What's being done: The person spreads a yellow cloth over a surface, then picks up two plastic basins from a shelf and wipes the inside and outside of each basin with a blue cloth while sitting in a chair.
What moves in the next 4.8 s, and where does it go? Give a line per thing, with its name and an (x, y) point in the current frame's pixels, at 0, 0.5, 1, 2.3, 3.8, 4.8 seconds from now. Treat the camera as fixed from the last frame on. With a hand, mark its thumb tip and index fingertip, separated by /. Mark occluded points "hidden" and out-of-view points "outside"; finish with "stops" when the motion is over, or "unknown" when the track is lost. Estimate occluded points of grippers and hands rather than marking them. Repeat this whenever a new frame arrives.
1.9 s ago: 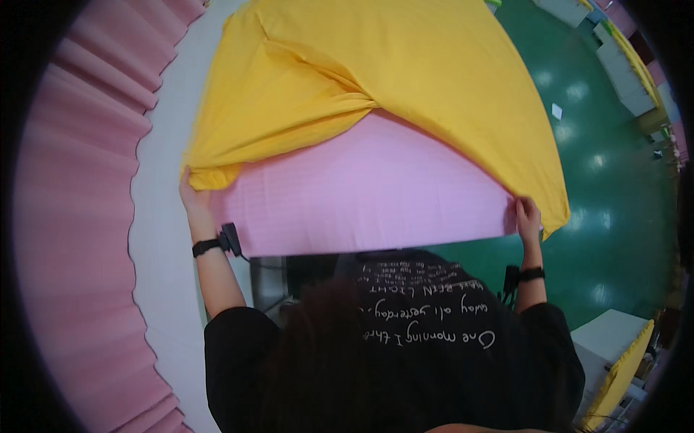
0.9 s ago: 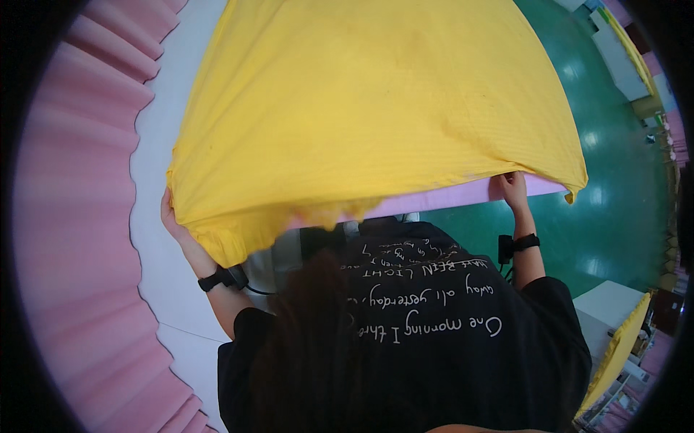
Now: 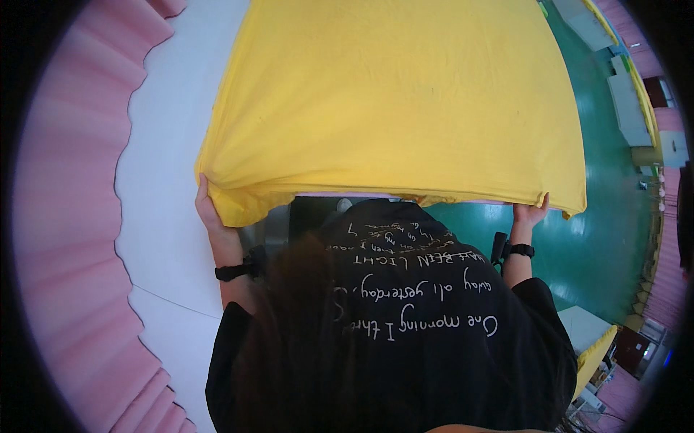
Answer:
yellow ruffled cloth cover: (396, 97) (404, 106) (407, 111) (401, 77) (422, 54) (444, 67)
pink mattress pad: (363, 196) (398, 197) hidden hidden hidden hidden
right hand: (547, 194)/(540, 180) (554, 208)/(548, 191) (535, 212)/(536, 212) (521, 219)/(520, 220) (525, 188)/(518, 192) (508, 196)/(504, 198)

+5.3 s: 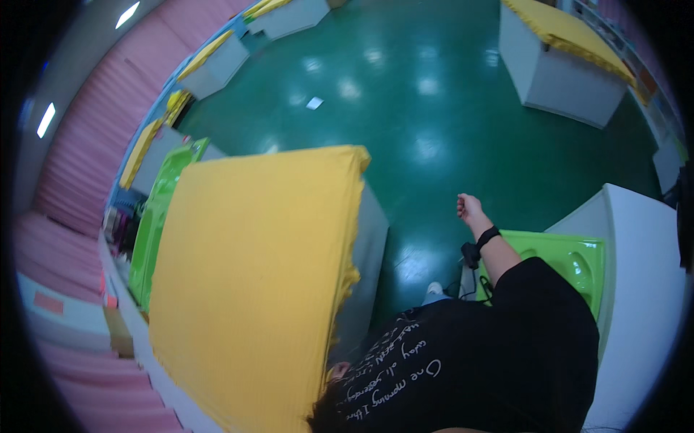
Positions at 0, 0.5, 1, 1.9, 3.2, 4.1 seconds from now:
left hand: (345, 364)/(341, 361) (360, 241)/(362, 239) (387, 154)/(389, 154) (412, 141)/(410, 145) (428, 74)/(426, 78) (439, 35)/(438, 38)
right hand: (458, 195)/(460, 199) (494, 214)/(492, 217) (506, 227)/(503, 229) (531, 168)/(529, 169) (498, 71)/(499, 73) (498, 34)/(498, 36)

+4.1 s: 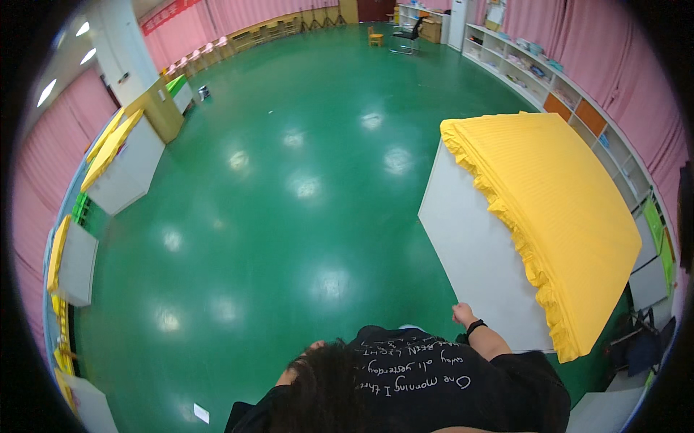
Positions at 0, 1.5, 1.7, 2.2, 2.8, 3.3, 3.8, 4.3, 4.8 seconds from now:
left hand: (326, 350)/(325, 351) (359, 153)/(355, 157) (369, 141)/(366, 145) (388, 116)/(385, 120) (401, 96)/(399, 97) (432, 86)/(431, 88) (443, 81)/(441, 82) (466, 75)/(464, 76) (485, 74)/(485, 76)
right hand: (452, 308)/(452, 316) (430, 142)/(430, 145) (438, 147)/(437, 149) (446, 117)/(446, 120) (452, 95)/(451, 97) (478, 95)/(477, 97) (487, 92)/(486, 93) (499, 90)/(498, 91) (519, 88)/(518, 89)

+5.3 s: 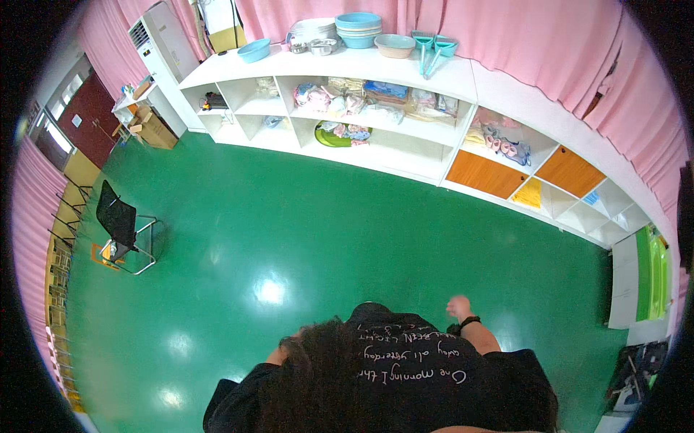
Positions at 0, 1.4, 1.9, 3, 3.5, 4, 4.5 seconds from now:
light blue plastic basin: (395, 42) (395, 42) (395, 42) (365, 50) (264, 92) (214, 109) (179, 114)
left hand: (318, 335)/(316, 335) (317, 179)/(315, 178) (324, 174)/(323, 178) (307, 126)/(307, 129) (235, 115)/(238, 118) (210, 134)/(206, 139) (177, 134)/(173, 138)
right hand: (451, 297)/(450, 299) (412, 60)/(413, 63) (410, 50)/(412, 59) (383, 59)/(383, 60) (286, 83)/(283, 88) (233, 103)/(234, 109) (194, 110)/(196, 114)

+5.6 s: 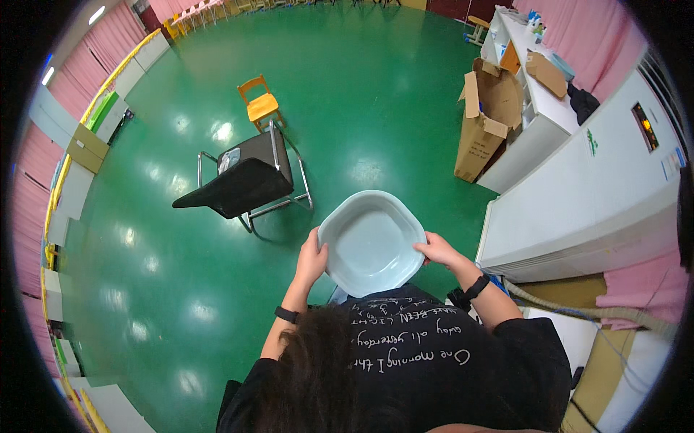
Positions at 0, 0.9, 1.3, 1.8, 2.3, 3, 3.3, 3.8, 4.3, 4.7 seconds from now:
light blue plastic basin: (371, 242) (340, 95) (315, 67) (272, 63) (244, 67) (220, 93) (211, 99) (220, 108) (237, 116) (253, 147)
left hand: (325, 245)/(321, 229) (310, 106)/(307, 99) (292, 82)/(286, 80) (260, 83)/(253, 85) (237, 86)/(231, 89) (229, 104)/(225, 111) (223, 111)/(218, 119) (241, 111)/(240, 118) (257, 106)/(261, 111) (269, 134)/(273, 137)
right hand: (414, 246)/(412, 243) (372, 96)/(372, 100) (341, 64)/(340, 68) (289, 52)/(290, 57) (253, 56)/(255, 61) (216, 87)/(218, 92) (205, 93)/(207, 100) (208, 107)/(208, 116) (215, 125)/(220, 129) (237, 156)/(224, 167)

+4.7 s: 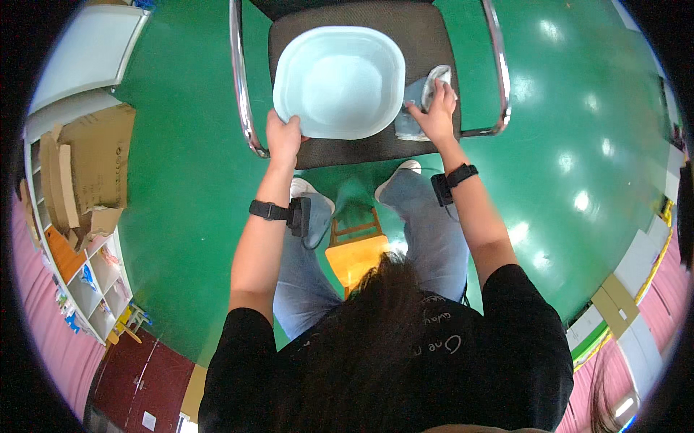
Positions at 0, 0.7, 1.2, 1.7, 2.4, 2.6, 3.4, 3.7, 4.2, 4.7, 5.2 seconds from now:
light blue plastic basin: (339, 82) (355, 97) (363, 97) (351, 102) (357, 103) (325, 108) (358, 126) (358, 134) (367, 141) (353, 139) (365, 112)
blue wiping cloth: (421, 105) (442, 115) (436, 112) (433, 101) (430, 76) (456, 92) (384, 127) (420, 105) (437, 85) (390, 126) (342, 148)
left hand: (295, 115)/(289, 108) (303, 104)/(289, 83) (349, 121)/(348, 106) (355, 141)/(356, 134) (334, 132)/(338, 122) (302, 134)/(306, 109) (357, 152)/(357, 140) (362, 163)/(361, 154) (343, 165)/(341, 158) (323, 153)/(325, 145) (319, 144)/(327, 131)
right hand: (408, 105)/(439, 79) (431, 101)/(434, 78) (428, 100)/(431, 78) (433, 87)/(442, 73) (435, 71)/(457, 58) (463, 97)/(490, 89) (371, 138)/(393, 124) (419, 114)/(420, 88) (435, 90)/(426, 69) (377, 152)/(386, 132) (343, 189)/(337, 168)

